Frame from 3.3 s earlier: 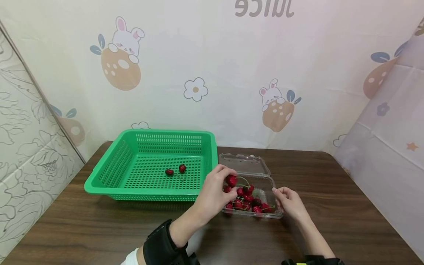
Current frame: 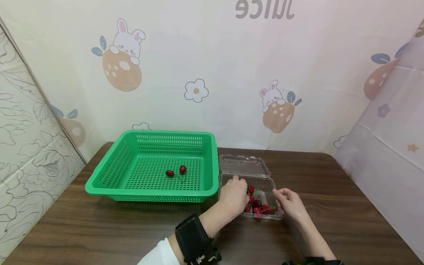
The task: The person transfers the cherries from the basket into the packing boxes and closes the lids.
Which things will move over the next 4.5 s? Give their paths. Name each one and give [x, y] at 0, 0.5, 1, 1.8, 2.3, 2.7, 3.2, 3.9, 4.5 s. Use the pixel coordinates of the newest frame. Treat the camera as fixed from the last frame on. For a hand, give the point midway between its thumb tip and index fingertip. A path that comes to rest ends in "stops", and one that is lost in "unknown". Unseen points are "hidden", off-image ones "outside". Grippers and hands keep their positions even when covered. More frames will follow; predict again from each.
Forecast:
left hand: [252, 195] [253, 186] [234, 176] [199, 170] [185, 172] [181, 172] [181, 174] [182, 180] [179, 176]

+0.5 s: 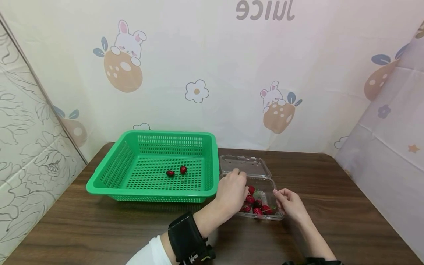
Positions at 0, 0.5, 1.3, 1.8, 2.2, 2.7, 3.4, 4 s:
left hand: [253, 187] [234, 177] [199, 171] [186, 172] [181, 172] [182, 174] [182, 180] [179, 176]

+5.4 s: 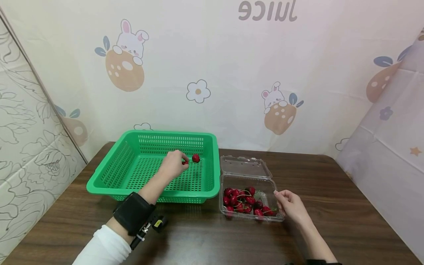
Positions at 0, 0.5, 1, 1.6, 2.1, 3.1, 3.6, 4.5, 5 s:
pair of red cherries: [190, 160] [203, 159] [221, 168] [245, 186] [252, 193] [255, 200] [256, 201] [256, 204] [256, 206]
left hand: [195, 164] [207, 164] [226, 174] [249, 189] [257, 195] [258, 201] [253, 204] [258, 204] [260, 211]

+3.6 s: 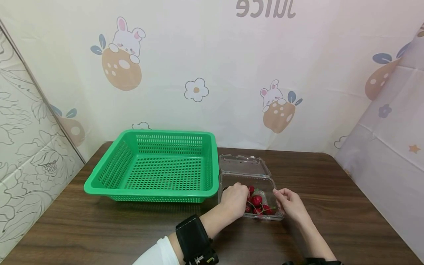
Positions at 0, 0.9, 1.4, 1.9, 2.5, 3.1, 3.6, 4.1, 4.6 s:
clear plastic clamshell box: [248, 190] [248, 190] [250, 192] [253, 196] [257, 202] [258, 206] stops
left hand: [252, 203] [257, 203] [259, 210] [243, 213] [235, 214] [238, 219] stops
right hand: [282, 195] [282, 195] [284, 196] [288, 201] [293, 208] [295, 214] [298, 205] [294, 188] [286, 182]

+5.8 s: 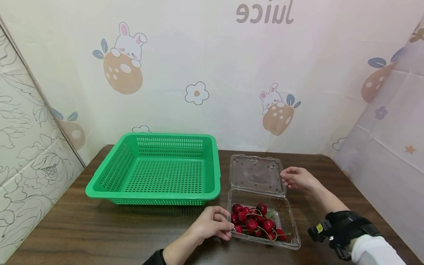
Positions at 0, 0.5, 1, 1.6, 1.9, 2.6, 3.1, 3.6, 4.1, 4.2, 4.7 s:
clear plastic clamshell box: [260, 205] [262, 202] [264, 208] [265, 216] [265, 217] [265, 216] [263, 216] [262, 215] [261, 214] [262, 214] hidden
left hand: [239, 223] [239, 223] [240, 224] [239, 224] [238, 224] [255, 209] [257, 222] [255, 226] unknown
right hand: [288, 176] [297, 175] [305, 189] [310, 208] [308, 215] [307, 218] [306, 221] [308, 221] [306, 235] [304, 236] unknown

